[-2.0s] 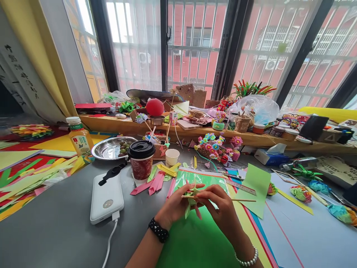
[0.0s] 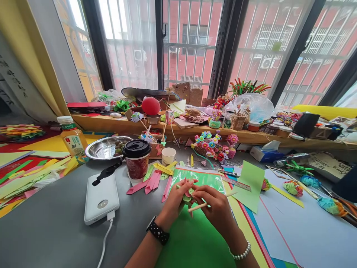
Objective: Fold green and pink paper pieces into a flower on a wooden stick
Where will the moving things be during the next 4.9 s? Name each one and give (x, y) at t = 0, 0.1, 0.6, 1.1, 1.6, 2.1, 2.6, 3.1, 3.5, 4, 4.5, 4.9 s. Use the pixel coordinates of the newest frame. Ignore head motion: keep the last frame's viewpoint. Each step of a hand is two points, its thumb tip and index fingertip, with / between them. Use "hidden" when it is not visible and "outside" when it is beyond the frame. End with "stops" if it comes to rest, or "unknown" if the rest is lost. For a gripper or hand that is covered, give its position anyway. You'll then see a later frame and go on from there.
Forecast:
green and pink paper flower: (189, 197) (189, 197) (186, 192) (188, 189) (197, 180) (198, 176) (197, 179) (190, 195) (198, 189) (200, 185) stops
thin wooden stick: (212, 202) (212, 201) (221, 196) (218, 197) (225, 195) (225, 193) (220, 192) (219, 199) (219, 195) (218, 198) (216, 201) (215, 199)
left hand: (196, 181)/(197, 184) (195, 181)/(197, 183) (188, 178)/(193, 177) (184, 173)/(193, 174) (184, 174)/(183, 171) (189, 178)/(186, 172) (196, 185)/(193, 179) (189, 177)/(188, 188) (194, 185)/(194, 185) (197, 187)/(198, 186) (196, 187)/(198, 185) (194, 186)/(197, 186)
right hand: (197, 196)/(191, 197) (198, 196)/(191, 197) (206, 190)/(200, 187) (201, 193)/(198, 194) (211, 186)/(208, 185) (213, 183)/(210, 184) (210, 184)/(207, 186) (200, 197)/(196, 190) (205, 188)/(203, 191) (207, 189)/(200, 185) (206, 191)/(198, 183) (202, 190)/(197, 182)

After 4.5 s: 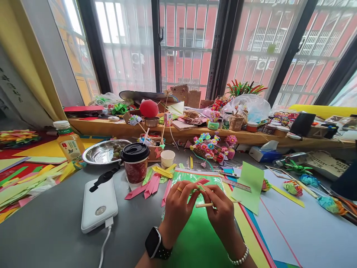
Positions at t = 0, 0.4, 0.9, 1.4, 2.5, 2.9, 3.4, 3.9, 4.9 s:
green and pink paper flower: (199, 188) (200, 188) (198, 193) (198, 218) (197, 214) (192, 214) (193, 213) (195, 211) (192, 206)
thin wooden stick: (216, 204) (215, 202) (218, 202) (220, 201) (212, 196) (206, 194) (207, 192) (209, 192) (210, 192)
left hand: (196, 190)/(198, 189) (194, 190)/(197, 189) (193, 191)/(196, 193) (203, 211)/(199, 209) (198, 201)/(193, 198) (196, 199)/(191, 197) (197, 200)/(191, 199) (199, 201)/(194, 199) (195, 197)/(192, 196)
right hand: (206, 194)/(198, 186) (202, 194)/(196, 185) (204, 196)/(199, 188) (203, 206)/(206, 208) (198, 198)/(200, 199) (196, 196)/(197, 197) (198, 198)/(197, 200) (199, 199)/(199, 198) (196, 191)/(195, 195)

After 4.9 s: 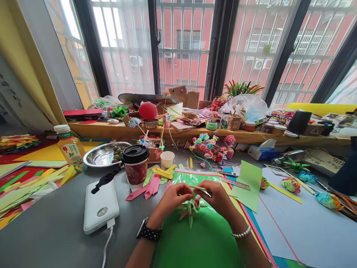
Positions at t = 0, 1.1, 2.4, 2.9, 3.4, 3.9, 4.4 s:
green and pink paper flower: (191, 205) (191, 202) (192, 197) (190, 199) (191, 205) (191, 208) (192, 209)
left hand: (194, 197)/(191, 196) (197, 196)/(196, 192) (193, 186)/(198, 192) (192, 192)/(192, 193) (189, 195)/(190, 197) (188, 197)/(189, 199) (188, 198)/(187, 203)

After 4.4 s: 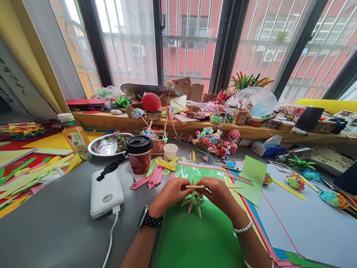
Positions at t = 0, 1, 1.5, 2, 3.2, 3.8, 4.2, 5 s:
green and pink paper flower: (195, 199) (194, 201) (194, 202) (195, 201) (191, 192) (190, 194) (192, 179) (198, 173)
thin wooden stick: (215, 187) (214, 187) (215, 188) (216, 188) (216, 186) (215, 186) (220, 174) (216, 176)
left hand: (191, 190)/(190, 194) (192, 191)/(191, 197) (196, 192)/(193, 197) (196, 191)/(194, 195) (195, 178)/(191, 180) unknown
right hand: (197, 189)/(196, 191) (199, 190)/(197, 193) (199, 192)/(195, 193) (198, 191)/(194, 192) (199, 182)/(195, 182) (198, 185)/(193, 184) (205, 175)/(202, 174) (202, 176)/(203, 177)

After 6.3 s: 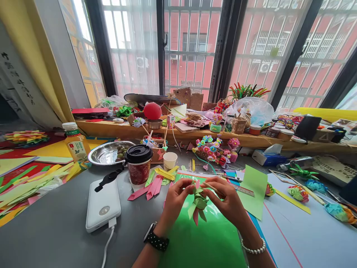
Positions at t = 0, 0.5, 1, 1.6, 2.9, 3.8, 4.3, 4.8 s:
green and pink paper flower: (199, 201) (197, 201) (196, 203) (200, 188) (197, 189) (198, 188) (199, 195) (192, 179)
thin wooden stick: (221, 191) (220, 192) (220, 194) (224, 191) (222, 196) (221, 190) (230, 190) (224, 191)
left hand: (195, 186)/(195, 184) (196, 186)/(196, 185) (196, 186)/(196, 184) (203, 197)/(200, 178) (201, 194)/(198, 180) (200, 196)/(198, 182) (195, 201)/(197, 179) (193, 187)/(194, 174)
right hand: (204, 190)/(199, 188) (206, 192)/(201, 189) (204, 195)/(200, 193) (210, 183)/(206, 181) (209, 195)/(198, 180) (212, 189)/(202, 179) (211, 186)/(213, 190) (207, 184)/(211, 193)

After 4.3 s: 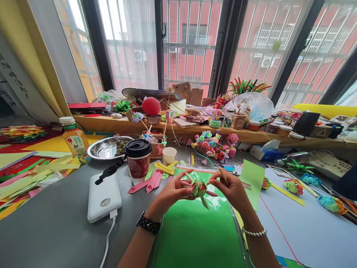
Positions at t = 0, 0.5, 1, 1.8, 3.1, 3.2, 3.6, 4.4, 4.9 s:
green and pink paper flower: (197, 188) (191, 174) (190, 176) (194, 184) (194, 193) (194, 192) (194, 190) stops
thin wooden stick: (228, 183) (222, 185) (218, 179) (216, 190) (221, 189) (221, 190) (221, 192) (221, 196) (223, 193)
left hand: (193, 193)/(195, 173) (191, 181)/(193, 168) (188, 176)/(192, 173) (194, 183)/(193, 175) (194, 187)/(195, 190) stops
right hand: (209, 180)/(211, 183) (205, 178)/(209, 186) (211, 177)/(205, 176) (200, 188)/(198, 189) (197, 188)/(195, 190) (196, 188)/(195, 190) (196, 183)/(199, 190) (196, 188)/(198, 192) (196, 187)/(199, 191)

